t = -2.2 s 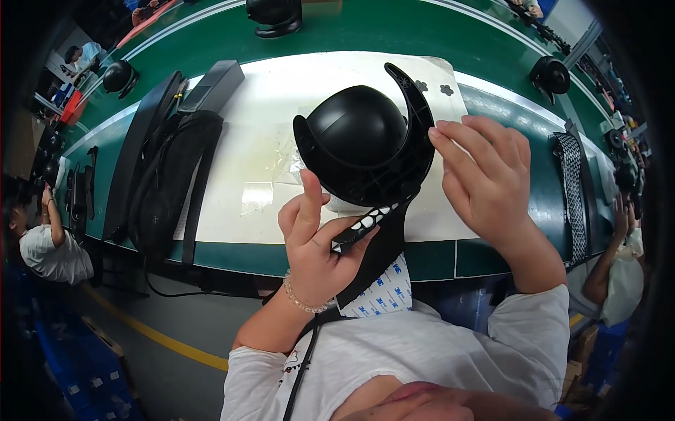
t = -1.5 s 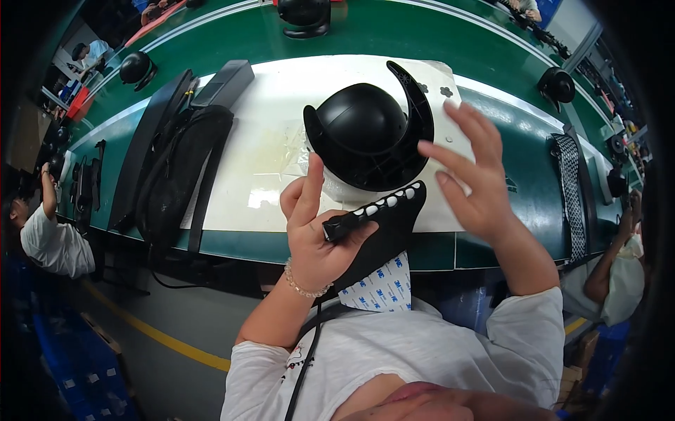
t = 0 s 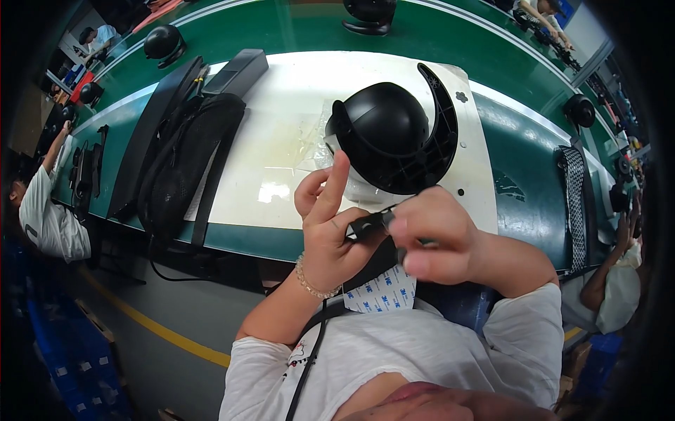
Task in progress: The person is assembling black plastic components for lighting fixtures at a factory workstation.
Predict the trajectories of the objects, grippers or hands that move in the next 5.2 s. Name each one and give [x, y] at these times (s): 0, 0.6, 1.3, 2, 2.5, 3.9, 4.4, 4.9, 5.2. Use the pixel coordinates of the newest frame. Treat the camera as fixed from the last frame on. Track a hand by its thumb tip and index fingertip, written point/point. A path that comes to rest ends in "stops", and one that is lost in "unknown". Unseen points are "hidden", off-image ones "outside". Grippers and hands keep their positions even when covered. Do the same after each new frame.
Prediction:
black round lamp housing with crescent base: [392, 135] [386, 131] [374, 129] [336, 135] [391, 130] outside [446, 1] [514, 54] [514, 54]
black round lamp housing with crescent base: [369, 12] [369, 12] [369, 12] [369, 12] [369, 12] [369, 12] [369, 12] [518, 34] [529, 36]
black sheet of adhesive foot pads: [374, 244] [388, 235] [389, 237] [395, 233] [397, 225] [394, 239] [397, 244] [398, 245] [398, 235]
left hand: [383, 226]/[377, 212] [394, 226]/[381, 205] [394, 224]/[382, 203] [397, 226]/[378, 208] [392, 223]/[377, 210] [385, 238]/[361, 231] [385, 252]/[369, 234] [386, 251]/[366, 234] [385, 236]/[369, 225]
right hand: [396, 257]/[401, 250] [402, 190]/[402, 149] [412, 206]/[408, 175] [365, 129]/[367, 47] [455, 114]/[460, 85] [447, 30]/[430, 37] [437, 54]/[440, 49] [494, 62]/[500, 59] [517, 56]/[509, 69]

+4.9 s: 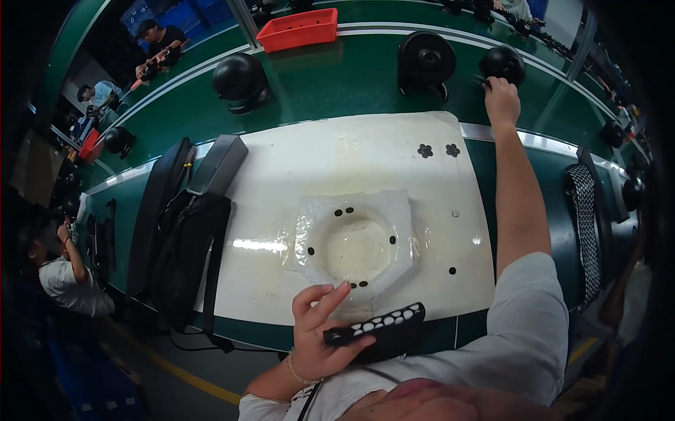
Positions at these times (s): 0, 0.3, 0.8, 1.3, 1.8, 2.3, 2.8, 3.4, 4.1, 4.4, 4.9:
black round lamp housing with crescent base: [501, 67] [474, 131] [342, 289] [351, 252] [351, 252] [351, 252] [351, 252] [351, 252] [344, 255] [347, 254] [351, 249]
black sheet of adhesive foot pads: [382, 333] [381, 325] [380, 325] [370, 325] [372, 322] [363, 345] [364, 354] [368, 346] [382, 322] [379, 318] [377, 319]
left hand: [372, 338]/[349, 327] [369, 325]/[351, 320] [371, 324]/[360, 313] [366, 322]/[354, 304] [362, 316]/[353, 309] [366, 322]/[365, 315] [365, 329]/[374, 321] [367, 325]/[376, 313] [371, 314]/[371, 305] [367, 307]/[361, 300] [363, 307]/[361, 301]
right hand: [483, 85]/[490, 79] [504, 89]/[498, 106] [395, 200]/[384, 188] [397, 319]/[398, 299] [420, 302]/[416, 291] [380, 326]/[356, 324] [383, 355]/[366, 362] [392, 343]/[382, 363] [402, 269]/[398, 195] [395, 288]/[369, 300] [409, 291]/[411, 234]

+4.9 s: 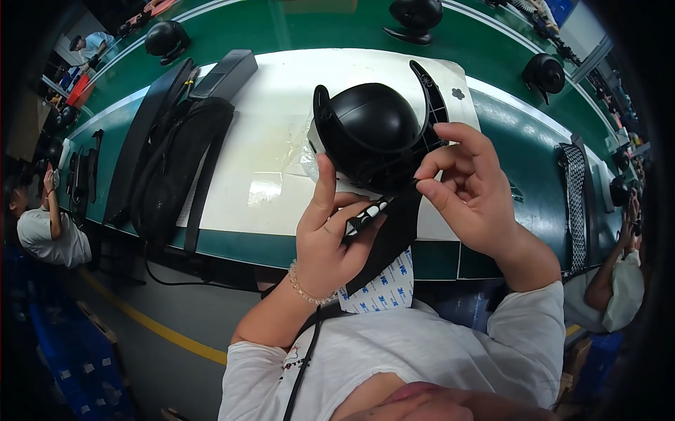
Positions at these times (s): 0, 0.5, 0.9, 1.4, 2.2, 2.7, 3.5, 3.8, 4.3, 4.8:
black sheet of adhesive foot pads: [386, 232] [385, 229] [384, 229] [382, 230] [386, 232] [379, 236] [370, 241] [380, 229] [382, 231] [377, 234]
left hand: [370, 219]/[371, 207] [369, 214]/[361, 204] [367, 215]/[362, 204] [367, 216]/[361, 204] [371, 231]/[359, 220] [377, 243]/[353, 226] [376, 233]/[366, 220] [377, 232]/[362, 216] stops
right hand: [427, 191]/[437, 124] [428, 191]/[434, 139] [433, 208]/[412, 183] [447, 146]/[444, 138] [438, 213]/[449, 183] [420, 224]/[426, 208] [401, 243]/[416, 239] [401, 260]/[404, 268] [383, 182]/[378, 127] [381, 192]/[362, 171]

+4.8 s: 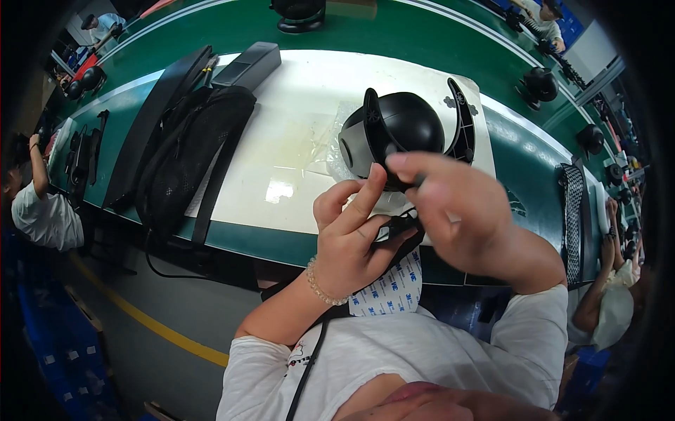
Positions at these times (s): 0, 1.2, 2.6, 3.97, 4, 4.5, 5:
black round lamp housing with crescent base: [403, 135] [411, 142] [462, 54] [524, 66] stops
black round lamp housing with crescent base: [298, 12] [298, 12] [298, 12] [429, 17] [429, 18] [446, 72] [408, 140]
black sheet of adhesive foot pads: [397, 237] [412, 225] [400, 236] [409, 246] [408, 245] [406, 237] [404, 236]
left hand: [398, 233]/[389, 217] [401, 229]/[386, 219] [386, 238]/[376, 228] [395, 252]/[378, 231] [395, 251]/[378, 231] [390, 237]/[390, 211] [390, 233]/[384, 218]
right hand: [414, 195]/[418, 172] [481, 94]/[472, 86] [489, 46]/[481, 47] [389, 48]/[400, 34] [392, 48]/[404, 34] [478, 44]/[467, 52] [466, 153]/[449, 143]

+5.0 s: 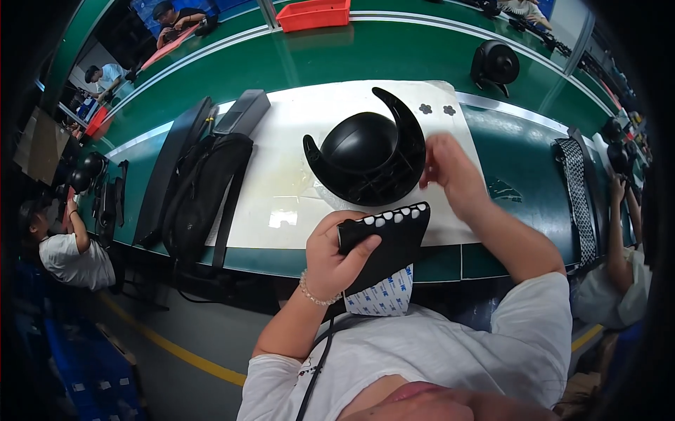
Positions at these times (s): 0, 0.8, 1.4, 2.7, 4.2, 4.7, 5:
black sheet of adhesive foot pads: [388, 240] [381, 241] [384, 246] [372, 258] [392, 236] stops
left hand: [375, 239]/[368, 227] [372, 237]/[364, 235] [377, 242]/[372, 235] [374, 254]/[379, 237] [385, 239]/[377, 230] [383, 236]/[372, 225] [380, 235]/[370, 227]
right hand: [430, 154]/[417, 148] [423, 223]/[425, 211] [414, 235]/[414, 220] [381, 272]/[376, 275] [414, 169]/[403, 109] [415, 202]/[388, 193] [431, 192]/[442, 154]

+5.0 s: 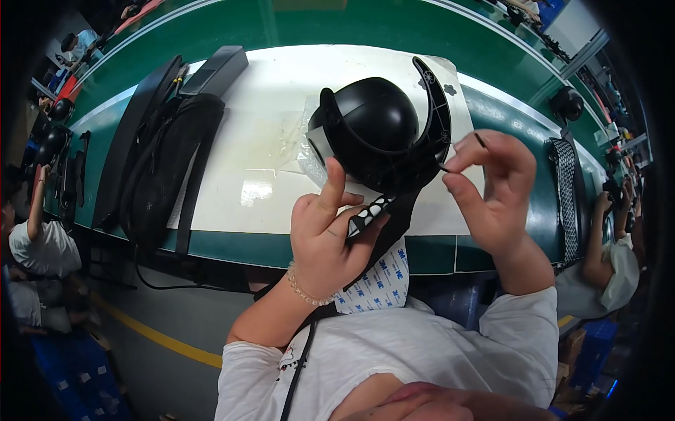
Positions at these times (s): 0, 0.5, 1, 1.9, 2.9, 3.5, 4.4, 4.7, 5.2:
black sheet of adhesive foot pads: [384, 223] [382, 224] [382, 225] [378, 225] [376, 241] [379, 235] [379, 247] [377, 247] [385, 243]
left hand: [371, 220]/[362, 212] [370, 220]/[362, 209] [366, 220]/[358, 213] [365, 218]/[354, 213] [375, 239]/[355, 225] [379, 242]/[354, 230] [381, 242]/[364, 230] [387, 245]/[367, 229] [383, 261]/[361, 236]
right hand: [443, 181]/[471, 141] [426, 187]/[441, 164] [441, 200]/[429, 185] [444, 149]/[449, 138] [412, 227]/[417, 209] [416, 230]/[420, 207] [424, 242]/[418, 235] [415, 258]/[417, 256] [416, 246]/[451, 231]

